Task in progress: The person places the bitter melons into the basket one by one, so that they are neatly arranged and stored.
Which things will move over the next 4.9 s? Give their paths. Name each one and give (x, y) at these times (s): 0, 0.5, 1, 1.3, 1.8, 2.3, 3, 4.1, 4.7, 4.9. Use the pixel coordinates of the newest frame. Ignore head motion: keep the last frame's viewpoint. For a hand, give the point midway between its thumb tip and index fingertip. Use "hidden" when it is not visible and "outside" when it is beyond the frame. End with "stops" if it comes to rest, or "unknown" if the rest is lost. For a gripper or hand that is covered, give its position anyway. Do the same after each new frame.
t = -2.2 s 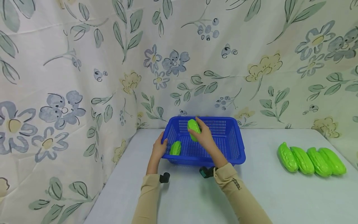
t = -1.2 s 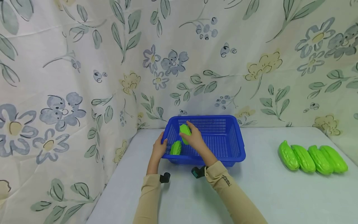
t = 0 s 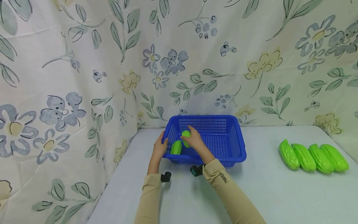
green bitter melon: (186, 138) (186, 143) (185, 145) (185, 146) stops
right hand: (185, 131) (185, 135) (184, 137) (184, 138) (186, 138) (186, 138) (189, 138) (206, 132) (219, 131) (222, 130)

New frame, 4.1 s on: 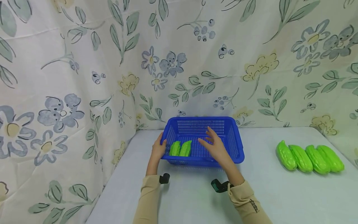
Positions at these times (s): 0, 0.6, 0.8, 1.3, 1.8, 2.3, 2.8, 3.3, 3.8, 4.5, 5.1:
right hand: (204, 133) (217, 132) (220, 131) (230, 130) (240, 130) (256, 133) (263, 136) (268, 138) (277, 140) (286, 143) (286, 144)

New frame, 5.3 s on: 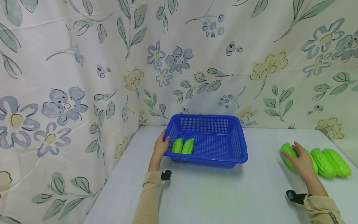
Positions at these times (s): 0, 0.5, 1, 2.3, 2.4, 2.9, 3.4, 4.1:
green bitter melon: (289, 156) (287, 156) (286, 155) (280, 143) (279, 141) (271, 134) (259, 127) (238, 122)
right hand: (292, 146) (290, 148) (290, 150) (284, 138) (283, 136) (273, 129) (261, 122) (238, 118)

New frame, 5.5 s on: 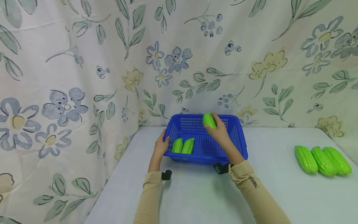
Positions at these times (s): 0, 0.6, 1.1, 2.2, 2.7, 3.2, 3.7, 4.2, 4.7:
green bitter melon: (210, 123) (205, 124) (202, 127) (200, 137) (199, 141) (199, 144) (197, 147) stops
right hand: (209, 119) (205, 120) (202, 122) (200, 131) (200, 134) (199, 137) stops

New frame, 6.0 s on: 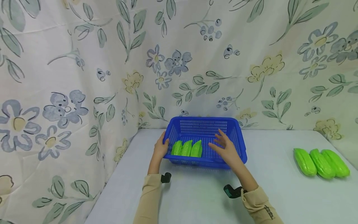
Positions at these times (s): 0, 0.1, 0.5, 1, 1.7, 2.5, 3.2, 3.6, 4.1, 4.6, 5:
right hand: (215, 136) (217, 137) (225, 136) (236, 135) (249, 135) (261, 134) (285, 139) (298, 142) (304, 147) stops

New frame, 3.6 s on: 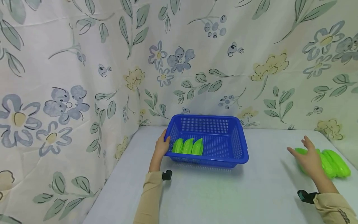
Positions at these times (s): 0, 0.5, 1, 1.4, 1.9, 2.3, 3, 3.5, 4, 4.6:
green bitter melon: (302, 156) (302, 156) (302, 156) (301, 159) (293, 158) (292, 157) (284, 145) (272, 137) (261, 130) (245, 124)
right hand: (300, 142) (306, 147) (308, 148) (308, 149) (301, 151) (301, 150) (291, 138) (278, 129) (266, 122) (247, 116)

